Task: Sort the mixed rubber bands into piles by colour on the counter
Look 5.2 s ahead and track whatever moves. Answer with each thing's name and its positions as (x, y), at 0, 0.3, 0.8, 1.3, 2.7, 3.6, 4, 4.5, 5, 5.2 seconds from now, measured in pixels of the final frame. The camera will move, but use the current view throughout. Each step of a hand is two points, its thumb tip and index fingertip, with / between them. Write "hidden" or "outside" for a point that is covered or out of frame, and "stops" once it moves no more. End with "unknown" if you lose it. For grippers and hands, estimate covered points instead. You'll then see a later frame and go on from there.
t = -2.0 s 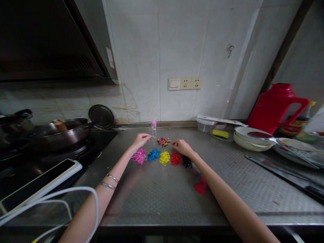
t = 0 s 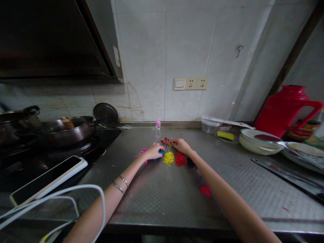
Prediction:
yellow rubber band: hidden (172, 142) (172, 142) (171, 141) (172, 141) (168, 152) hidden hidden hidden hidden
left hand: (161, 155)/(165, 151) (162, 153)/(163, 151) (163, 152)/(163, 151) (165, 145)/(166, 143) (173, 141)/(173, 142) (168, 152)/(167, 154) (158, 135)/(157, 139) (156, 136)/(155, 138) stops
right hand: (175, 145)/(171, 143) (176, 144)/(173, 142) (177, 145)/(174, 143) (176, 143)/(174, 140) (181, 136)/(178, 133) (196, 149)/(192, 149) (185, 145)/(182, 144) (171, 145)/(170, 144) (175, 143)/(171, 142) (177, 141)/(174, 139)

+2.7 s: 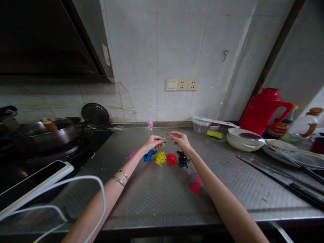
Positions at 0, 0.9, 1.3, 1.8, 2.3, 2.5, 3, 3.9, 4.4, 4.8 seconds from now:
yellow rubber band: (164, 142) (159, 153) hidden hidden hidden hidden hidden hidden hidden hidden
yellow rubber band: hidden hidden hidden hidden hidden (165, 139) (165, 142) (166, 139) (160, 146) (160, 148)
left hand: (165, 142)/(165, 143) (159, 152)/(159, 154) (150, 136)/(149, 140) (148, 137)/(147, 139) (148, 139)/(147, 141) (148, 138)/(147, 141) (148, 139)/(148, 142) (149, 141)/(149, 144) (159, 151)/(160, 149) (161, 152)/(159, 154)
right hand: (172, 136)/(170, 133) (187, 149)/(184, 149) (176, 145)/(174, 144) (163, 146)/(162, 144) (167, 144)/(164, 142) (169, 141)/(166, 140) (168, 145)/(165, 143) (170, 139)/(165, 136) (165, 148)/(158, 148) (165, 149)/(159, 148)

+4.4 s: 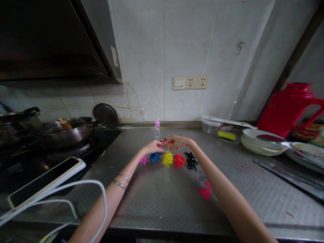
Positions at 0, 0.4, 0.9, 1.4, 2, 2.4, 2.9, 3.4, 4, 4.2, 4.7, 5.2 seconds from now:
yellow rubber band: hidden hidden hidden hidden hidden hidden (172, 145) (172, 146) (173, 145) (173, 145) (170, 154) hidden
left hand: (166, 152)/(167, 149) (168, 153)/(166, 155) (165, 150)/(166, 151) (161, 142)/(161, 143) (163, 140)/(163, 142) (163, 140)/(164, 142) (166, 143)/(166, 143) (171, 147)/(172, 148) (172, 146)/(173, 148) (172, 145)/(173, 147) (170, 154)/(171, 155) (160, 141)/(161, 142)
right hand: (172, 149)/(165, 148) (172, 149)/(166, 148) (174, 147)/(169, 146) (169, 147)/(169, 144) (171, 145)/(169, 144) (173, 141)/(171, 139) (180, 147)/(176, 145) (184, 152)/(180, 151) (186, 150)/(183, 148) (186, 150)/(183, 149) (188, 149)/(184, 149) (183, 148)/(179, 147)

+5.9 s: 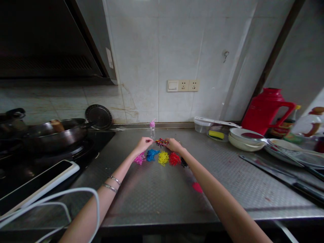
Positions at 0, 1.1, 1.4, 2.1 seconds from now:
red rubber band: (165, 142) (182, 144) stops
left hand: (153, 142)/(155, 142) (157, 147)/(157, 148) (161, 146)/(159, 148) unknown
right hand: (166, 144)/(164, 142) (184, 146)/(181, 145) stops

